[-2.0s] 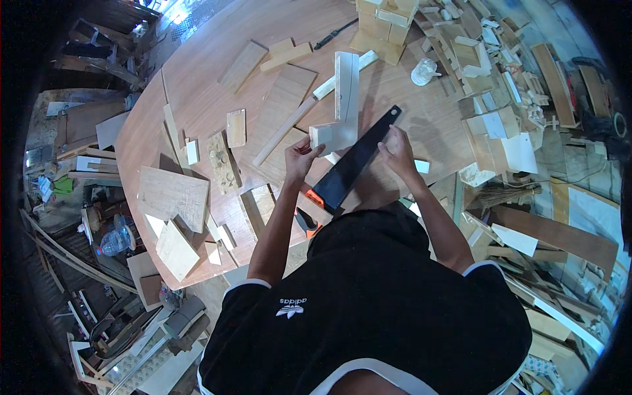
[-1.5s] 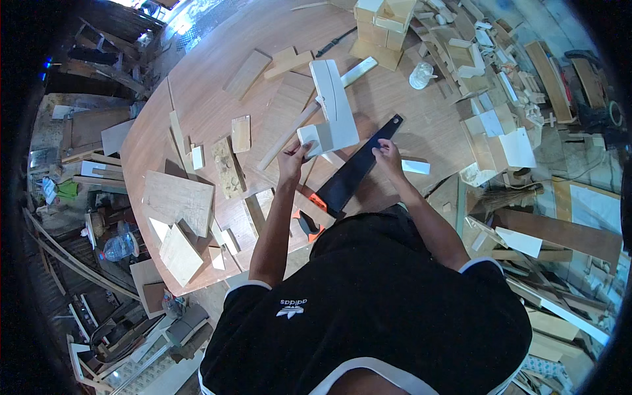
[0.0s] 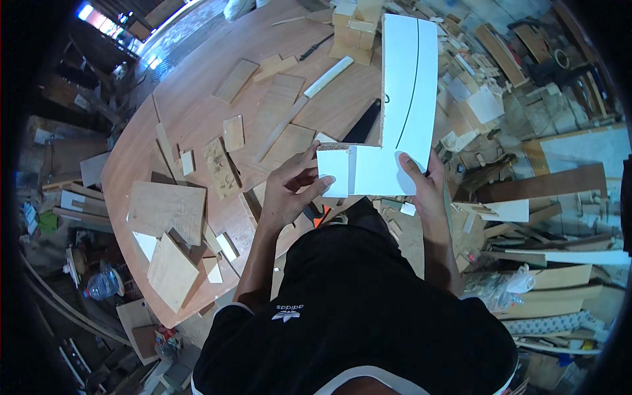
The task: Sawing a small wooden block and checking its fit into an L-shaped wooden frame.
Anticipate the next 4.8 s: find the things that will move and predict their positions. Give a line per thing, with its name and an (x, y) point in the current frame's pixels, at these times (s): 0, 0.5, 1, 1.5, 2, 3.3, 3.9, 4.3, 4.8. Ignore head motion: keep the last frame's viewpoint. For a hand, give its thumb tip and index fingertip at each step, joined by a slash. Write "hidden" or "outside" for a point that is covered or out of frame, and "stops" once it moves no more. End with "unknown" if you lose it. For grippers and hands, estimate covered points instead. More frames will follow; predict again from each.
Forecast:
L-shaped wooden board with one white face: (406, 117) (433, 144) (438, 155) (430, 154) (419, 156) (369, 154) (347, 151) (351, 146) (345, 138)
small white-faced wooden block: (333, 171) (351, 186) (354, 191) (360, 180) (348, 184) (333, 157) (373, 203) (386, 211) (392, 204)
left hand: (329, 180)/(319, 143) (346, 192)/(345, 159) (350, 196)/(351, 159) (361, 184)/(351, 159) (341, 167)/(356, 172) (328, 152)/(330, 151) (370, 203)/(368, 197) (379, 211)/(371, 205) (345, 172)/(341, 165)
right hand: (405, 155)/(406, 139) (425, 182)/(427, 166) (424, 192)/(429, 175) (412, 194)/(420, 181) (429, 210)/(416, 187) (400, 195)/(409, 189) (394, 186)/(389, 186) (394, 196)/(394, 190) (401, 190)/(407, 177)

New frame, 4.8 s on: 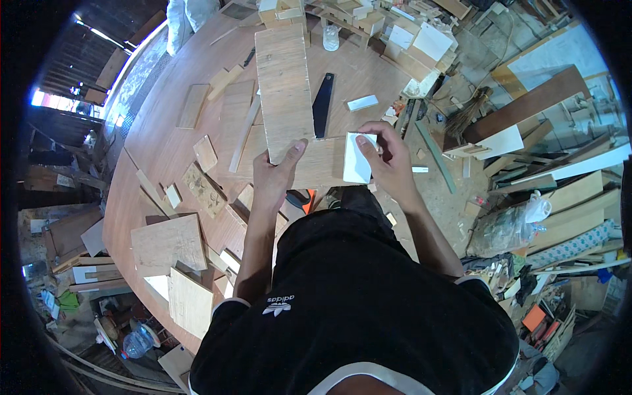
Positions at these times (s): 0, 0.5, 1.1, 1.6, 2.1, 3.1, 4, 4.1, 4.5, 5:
L-shaped wooden board with one white face: (289, 113) (289, 119) (280, 118) (269, 119) (253, 119) stops
small white-faced wooden block: (358, 158) (354, 163) (353, 165) (348, 166) (348, 159) (354, 166) (357, 163) (358, 163) (353, 162) (352, 161)
left hand: (301, 143)/(299, 141) (300, 145)/(298, 146) (292, 148)/(291, 143) (288, 150)/(284, 146) (280, 154)/(278, 147) (281, 163)/(270, 154) (285, 163)/(274, 152) (285, 163)/(276, 152) (282, 161)/(273, 151) (279, 160)/(276, 149)
right hand: (361, 141)/(364, 127) (349, 187)/(341, 136) (352, 188)/(345, 126) (343, 195)/(339, 130) (343, 168)/(364, 127) (351, 170)/(366, 138) (352, 166)/(367, 134) (353, 165)/(369, 134) (349, 165)/(364, 132) (348, 166)/(363, 132)

